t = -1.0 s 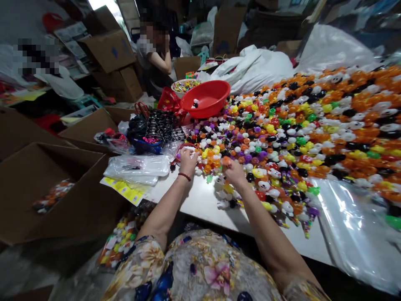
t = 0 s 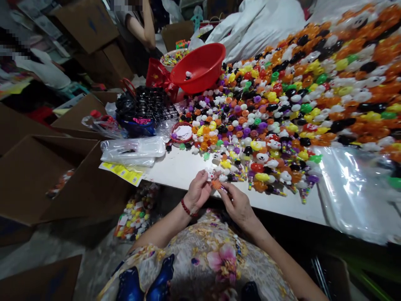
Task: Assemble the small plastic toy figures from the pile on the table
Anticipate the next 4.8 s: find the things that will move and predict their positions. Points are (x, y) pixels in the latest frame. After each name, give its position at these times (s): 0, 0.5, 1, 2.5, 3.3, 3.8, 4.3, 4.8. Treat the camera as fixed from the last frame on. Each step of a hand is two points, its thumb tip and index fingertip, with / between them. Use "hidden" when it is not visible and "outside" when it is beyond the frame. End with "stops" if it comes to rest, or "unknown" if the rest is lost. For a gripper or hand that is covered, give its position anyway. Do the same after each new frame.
orange toy head: hidden hidden hidden hidden (209, 165) (214, 174) hidden hidden
toy stick with green figure: hidden hidden hidden hidden (222, 166) (222, 177) (221, 182) hidden
left hand: (210, 171)/(207, 175) (214, 175)/(212, 167) (217, 179)/(214, 169) (212, 165)/(211, 166) (212, 167)/(215, 163) (217, 173)/(217, 174) (221, 177)/(219, 183) (197, 158)/(196, 158)
right hand: (221, 190)/(216, 185) (225, 190)/(220, 182) (227, 189)/(222, 183) (215, 166)/(206, 158) (222, 170)/(219, 162) (230, 180)/(217, 173) (222, 182)/(219, 184) (222, 165)/(217, 151)

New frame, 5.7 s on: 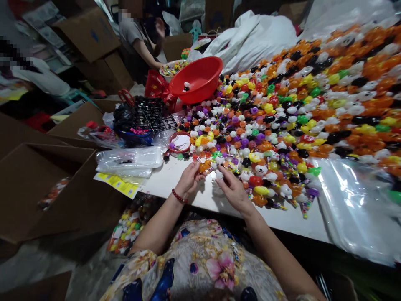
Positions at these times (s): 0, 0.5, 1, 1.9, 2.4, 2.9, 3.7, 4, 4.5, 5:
orange pumpkin toy piece: (204, 167) (209, 180) (212, 187) (196, 170) (203, 174) (208, 187) (209, 189) (210, 190) hidden hidden
toy stick with white figure: (219, 174) (217, 184) (216, 191) hidden hidden hidden hidden hidden hidden hidden
toy stick with black and white figure: hidden hidden hidden hidden (217, 168) (218, 187) (213, 194) (216, 191) hidden hidden
toy stick with red figure: hidden hidden hidden hidden hidden hidden hidden hidden (192, 158) (213, 166)
left hand: (201, 160)/(200, 166) (209, 173)/(209, 176) (210, 179)/(210, 186) (197, 162)/(194, 164) (201, 163)/(200, 169) (215, 194)/(213, 186) (214, 184)/(209, 193) (209, 175)/(208, 187) (197, 160)/(193, 163) (202, 155)/(202, 159)
right hand: (216, 178)/(215, 167) (217, 187)/(213, 181) (214, 191)/(216, 196) (209, 169)/(208, 169) (215, 175)/(211, 169) (222, 186)/(216, 183) (214, 193)/(213, 194) (213, 189)/(213, 189) (248, 162)/(249, 155) (213, 168)/(210, 161)

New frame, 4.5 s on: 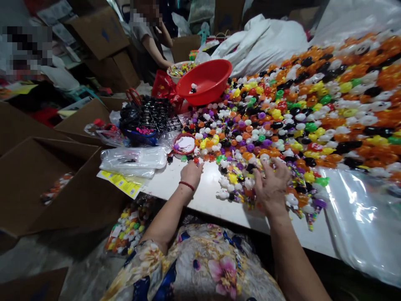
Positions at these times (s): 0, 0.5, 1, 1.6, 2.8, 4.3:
toy stick with red figure: (196, 161) (217, 170) (219, 174) (222, 178) hidden hidden
yellow toy head: hidden hidden (205, 153) (213, 174) (232, 169) hidden
left hand: (201, 163)/(197, 166) (207, 159)/(207, 162) (207, 149)/(204, 148) (213, 173)/(212, 170) (211, 170)/(213, 172) (201, 161)/(202, 169)
right hand: (254, 169)/(256, 162) (217, 172)/(214, 165) (221, 179)/(217, 171) (224, 184)/(219, 176) (239, 176)/(239, 177) (208, 175)/(203, 170)

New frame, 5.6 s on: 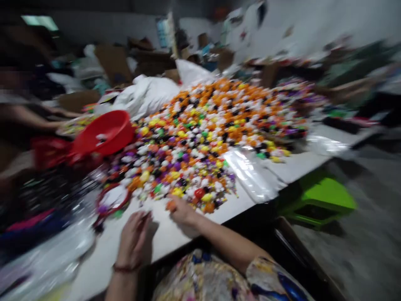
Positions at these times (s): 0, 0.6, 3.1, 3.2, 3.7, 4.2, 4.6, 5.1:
toy stick with large orange pumpkin: (171, 206) (179, 218) (158, 218) (157, 219) (176, 211) (171, 218) (180, 201) (161, 223)
white ghost toy piece: hidden (161, 214) hidden (152, 210) (156, 217) (161, 224) hidden hidden
right hand: (171, 217)/(162, 201) (177, 218)/(166, 212) (158, 216)/(149, 200) (161, 219)/(150, 203) (168, 213)/(162, 208) (165, 222)/(163, 225) (173, 203)/(169, 201) (168, 215)/(148, 205)

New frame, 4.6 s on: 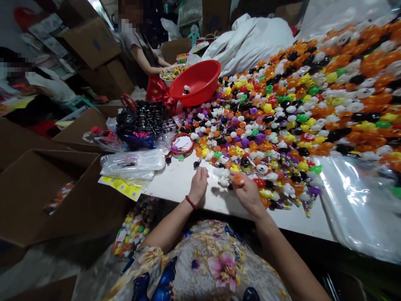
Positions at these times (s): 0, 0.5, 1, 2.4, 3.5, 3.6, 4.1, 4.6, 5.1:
toy stick with large orange pumpkin: (238, 180) (213, 186) (223, 182) (230, 184) hidden hidden hidden hidden hidden
yellow toy piece: hidden hidden (207, 152) (216, 179) hidden hidden hidden hidden hidden
round orange toy piece: hidden hidden hidden (203, 164) (212, 177) (212, 178) (237, 152) hidden hidden
white toy head: hidden hidden hidden hidden hidden hidden hidden (201, 161) (193, 164)
left hand: (204, 169)/(206, 174) (210, 170)/(210, 173) (206, 157)/(209, 150) (213, 173)/(215, 179) (212, 170)/(209, 174) (212, 170)/(210, 175) (206, 162)/(208, 164) (203, 161)/(201, 160) (193, 165)/(192, 162)
right hand: (232, 177)/(227, 173) (219, 183)/(209, 166) (228, 189)/(220, 165) (231, 185)/(219, 176) (218, 185)/(212, 177) (218, 184)/(213, 178) (244, 168)/(241, 157) (215, 173)/(211, 166) (207, 147)/(206, 139)

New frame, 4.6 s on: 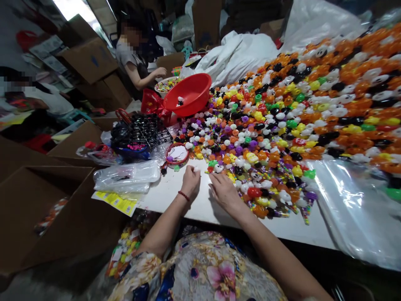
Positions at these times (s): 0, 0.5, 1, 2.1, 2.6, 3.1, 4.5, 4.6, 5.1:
white toy head: (196, 171) (187, 174) (191, 179) (203, 191) (246, 155) hidden hidden hidden hidden
toy stick with white skull: hidden hidden (202, 189) (212, 197) (253, 161) hidden hidden hidden hidden
small yellow toy figure: hidden hidden (196, 160) (196, 160) (197, 160) hidden (202, 187) (204, 189) (204, 194)
toy stick with purple figure: hidden hidden hidden hidden hidden hidden (210, 187) (211, 190) (211, 196)
left hand: (198, 170)/(195, 170) (187, 176)/(186, 172) (196, 181)/(193, 176) (210, 191)/(204, 193) (203, 168)/(203, 165) unknown
right hand: (209, 183)/(206, 176) (201, 157)/(200, 148) (205, 192)/(202, 189) (213, 199)/(210, 197) (249, 169)/(250, 158) (205, 159)/(202, 154) (217, 188)/(213, 187) (215, 190)/(212, 189) (210, 194)/(207, 194)

